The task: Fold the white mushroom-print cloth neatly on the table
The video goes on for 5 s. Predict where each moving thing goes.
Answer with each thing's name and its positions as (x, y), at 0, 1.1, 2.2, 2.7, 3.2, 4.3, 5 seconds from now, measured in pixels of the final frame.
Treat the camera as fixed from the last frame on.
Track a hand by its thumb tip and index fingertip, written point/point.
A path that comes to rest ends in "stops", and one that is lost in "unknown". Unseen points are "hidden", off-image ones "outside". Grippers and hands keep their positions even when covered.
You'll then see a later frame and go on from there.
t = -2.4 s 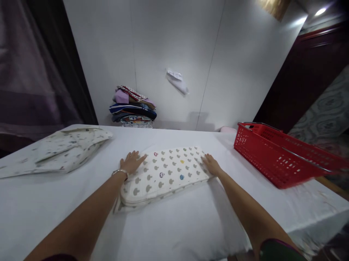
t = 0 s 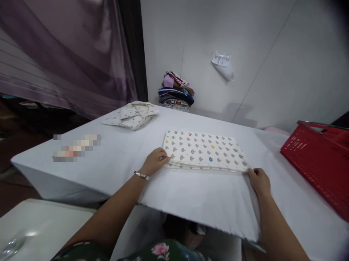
left hand: (169, 158)/(167, 160) (160, 165)/(168, 159) (177, 156)/(175, 148) (178, 156)/(178, 154) (183, 164)/(182, 166) (179, 161)/(184, 164) (184, 165)/(185, 167)
right hand: (249, 169)/(251, 171) (250, 170)/(251, 166) (250, 174)/(251, 169) (229, 169)/(228, 166) (202, 167)/(199, 166) (204, 166)/(202, 168) (202, 167)/(198, 166)

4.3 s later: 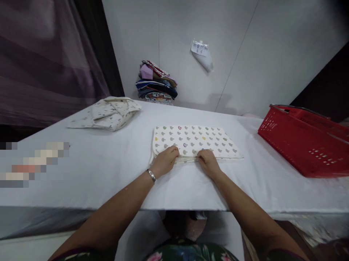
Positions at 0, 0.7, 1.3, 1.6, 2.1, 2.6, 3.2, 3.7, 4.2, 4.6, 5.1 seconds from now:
left hand: (174, 156)/(179, 158) (180, 160)/(180, 161) (180, 160)/(180, 162) (180, 158)/(181, 161) (181, 159)/(180, 161) (182, 157)/(181, 159) (181, 160)/(180, 162) (180, 160)/(180, 160) (182, 160)/(181, 160) (180, 157)/(180, 158) (180, 157)/(181, 157)
right hand: (199, 157)/(197, 159) (197, 158)/(193, 157) (195, 158)/(192, 157) (196, 157)/(193, 158) (194, 160)/(191, 157) (194, 158)/(191, 157) (194, 160)/(191, 159) (195, 159)/(191, 158) (194, 159)/(189, 157) (202, 158)/(197, 154) (217, 157)/(213, 153)

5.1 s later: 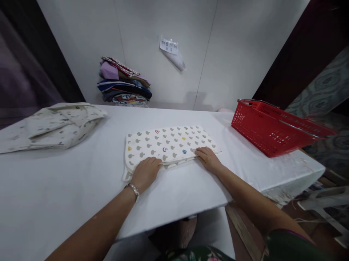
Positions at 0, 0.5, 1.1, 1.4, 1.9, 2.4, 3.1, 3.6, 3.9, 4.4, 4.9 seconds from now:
left hand: (160, 165)/(161, 164) (159, 163)/(161, 162) (161, 167)/(162, 167) (162, 166)/(162, 167) (161, 168)/(162, 168) (146, 172)/(150, 172) (144, 155)/(145, 152) (148, 147)/(143, 143) (147, 143)/(140, 138) stops
right hand: (198, 156)/(194, 153) (200, 155)/(196, 153) (204, 154)/(199, 151) (214, 152)/(209, 148) (220, 153)/(213, 148) (221, 158)/(214, 151) (213, 150)/(208, 145) (201, 146)/(199, 142) (188, 133)/(189, 129) (183, 131)/(185, 126) (187, 129)/(188, 125)

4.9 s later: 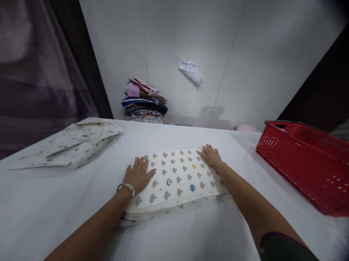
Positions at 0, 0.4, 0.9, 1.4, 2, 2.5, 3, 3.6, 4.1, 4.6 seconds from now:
white mushroom-print cloth: (177, 178) (179, 178) (180, 176) (183, 177) (183, 183) (183, 187) (184, 190) stops
left hand: (153, 170)/(147, 161) (154, 170)/(148, 160) (143, 170)/(137, 162) (138, 194)/(125, 187) (125, 198)/(115, 187) (123, 207)/(119, 196) (143, 224)/(147, 217) (161, 222)/(165, 211) (163, 215)/(166, 209) (161, 215)/(166, 208)
right hand: (200, 153)/(202, 148) (211, 158)/(212, 153) (227, 176)/(230, 168) unknown

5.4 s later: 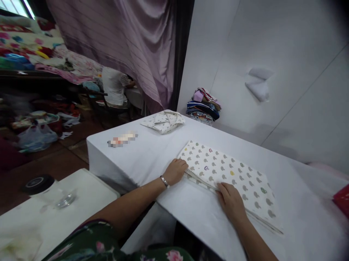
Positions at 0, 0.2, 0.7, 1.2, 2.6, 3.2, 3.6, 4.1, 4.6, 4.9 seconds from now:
white mushroom-print cloth: (221, 175) (220, 174) (217, 170) (216, 168) (240, 185) (240, 181) (236, 179) (238, 179) stops
left hand: (183, 170)/(188, 170) (181, 168)/(183, 168) (177, 169)/(181, 168) (183, 158)/(181, 159) (196, 154)/(194, 153) (198, 151)/(200, 150) stops
right hand: (220, 192)/(216, 186) (220, 192)/(216, 188) (222, 196)/(216, 187) (269, 208)/(264, 205) (287, 198)/(296, 199) (206, 157)/(205, 151) (200, 152)/(201, 149) (202, 151)/(201, 150) (198, 152)/(199, 151) (197, 157)/(199, 153)

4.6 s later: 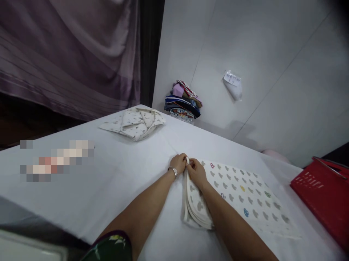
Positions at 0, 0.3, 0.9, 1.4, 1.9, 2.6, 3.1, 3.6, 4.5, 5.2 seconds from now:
white mushroom-print cloth: (234, 191) (235, 191) (235, 191) (235, 191) (234, 192) (228, 190) (228, 190) (230, 189) (219, 190) (230, 192)
right hand: (188, 163)/(188, 161) (186, 168)/(187, 163) (187, 166)/(188, 162) (189, 164)/(190, 161) (187, 164)/(188, 163) (185, 179)/(187, 167) (187, 181)/(188, 169) (202, 172)/(202, 162) (242, 171)/(245, 168) (240, 196)/(241, 188)

